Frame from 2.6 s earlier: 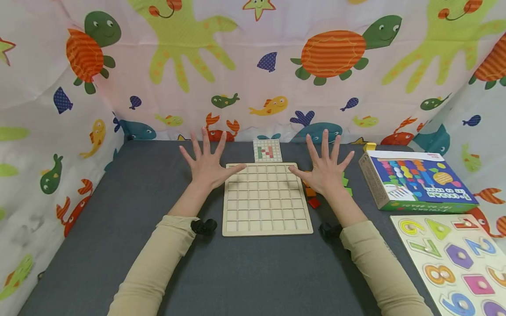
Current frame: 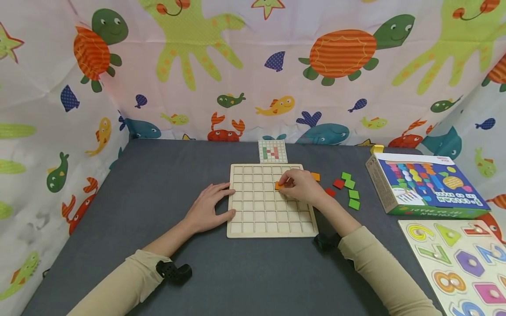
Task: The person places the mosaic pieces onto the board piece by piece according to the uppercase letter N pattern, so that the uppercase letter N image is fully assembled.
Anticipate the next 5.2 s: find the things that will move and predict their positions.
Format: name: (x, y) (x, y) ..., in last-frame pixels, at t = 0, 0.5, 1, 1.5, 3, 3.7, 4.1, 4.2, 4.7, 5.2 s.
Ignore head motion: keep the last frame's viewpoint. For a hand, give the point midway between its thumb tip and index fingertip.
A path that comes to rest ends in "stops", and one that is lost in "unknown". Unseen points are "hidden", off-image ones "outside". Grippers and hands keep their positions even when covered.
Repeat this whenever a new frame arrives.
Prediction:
orange square tile: (315, 176) (315, 176) (315, 176) (315, 176) (280, 194) stops
orange square tile: (317, 194) (317, 194) (317, 194) (317, 194) hidden hidden (316, 194) (317, 194) (317, 191) (303, 198)
right hand: (281, 188) (282, 185) (316, 175) (317, 177) (284, 197) (288, 193) (316, 192) (319, 193) (318, 192) (306, 198)

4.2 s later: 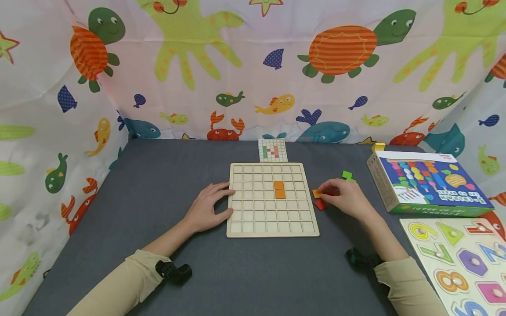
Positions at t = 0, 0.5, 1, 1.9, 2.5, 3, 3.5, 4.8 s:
orange square tile: (317, 193) (318, 190) (303, 197) (280, 203) stops
red square tile: (320, 205) (320, 205) hidden hidden hidden hidden (319, 204) (284, 214)
right hand: (319, 192) (318, 191) (306, 197) (284, 207) (286, 204) (315, 202) (322, 206) (288, 217)

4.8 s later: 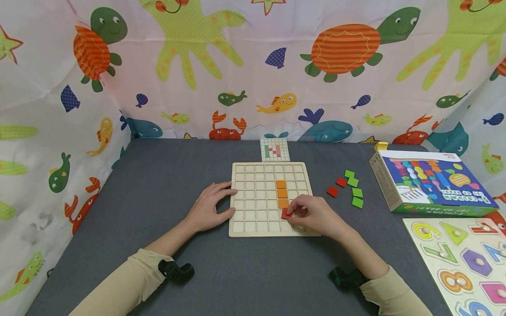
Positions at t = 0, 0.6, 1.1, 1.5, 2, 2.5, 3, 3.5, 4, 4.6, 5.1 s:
red square tile: (333, 191) (333, 191) (333, 191) (333, 191) (332, 191) (321, 192) (288, 199) (273, 203) stops
right hand: (290, 217) (287, 216) (309, 202) (329, 192) (333, 192) (322, 192) (290, 199) (274, 204) (279, 198) (330, 180) (340, 182)

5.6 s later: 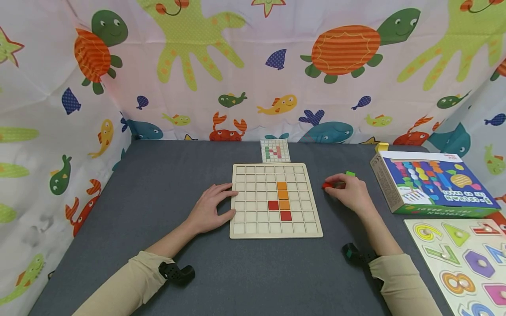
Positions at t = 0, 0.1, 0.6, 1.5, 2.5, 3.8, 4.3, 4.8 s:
red square tile: (327, 185) (321, 186) (285, 194) (261, 195) stops
green square tile: (350, 174) (350, 174) (350, 174) (350, 174) (350, 174) (336, 178) (331, 179) (303, 182)
right hand: (327, 184) (321, 185) (285, 193) (260, 196) (307, 178) (335, 177) (331, 176) (304, 182)

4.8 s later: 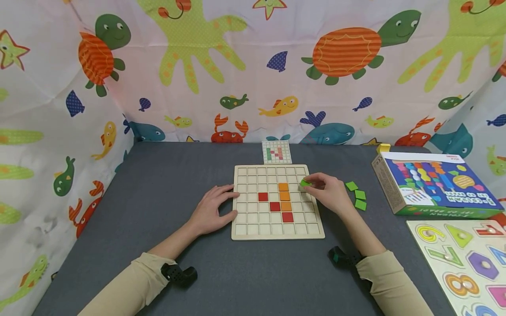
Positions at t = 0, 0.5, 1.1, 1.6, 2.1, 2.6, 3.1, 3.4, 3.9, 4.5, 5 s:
green square tile: (304, 183) (275, 190) (256, 188) stops
green square tile: (351, 186) (351, 186) (351, 186) (351, 186) (351, 186) (351, 186) (354, 186) (353, 186) (346, 182) (306, 183) (271, 191)
right hand: (306, 183) (276, 189) (255, 188) (253, 189) (278, 183) (334, 180) (354, 184) (353, 186) (348, 181) (309, 183) (274, 191)

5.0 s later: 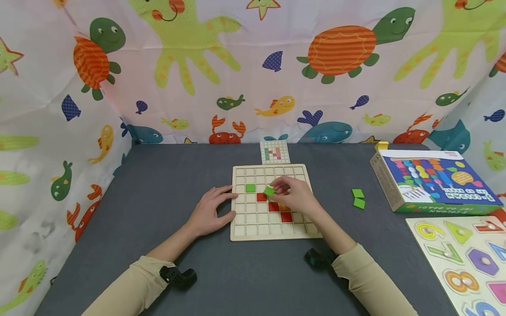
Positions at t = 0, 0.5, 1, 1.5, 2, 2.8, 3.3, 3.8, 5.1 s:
green square tile: (269, 191) (254, 197) stops
green square tile: (357, 193) (357, 193) (357, 193) (357, 193) (349, 193) (337, 192) (336, 192) (321, 193) (254, 207)
right hand: (272, 192) (258, 197) (254, 199) (274, 192) (322, 186) (335, 192) (336, 191) (322, 191) (255, 208)

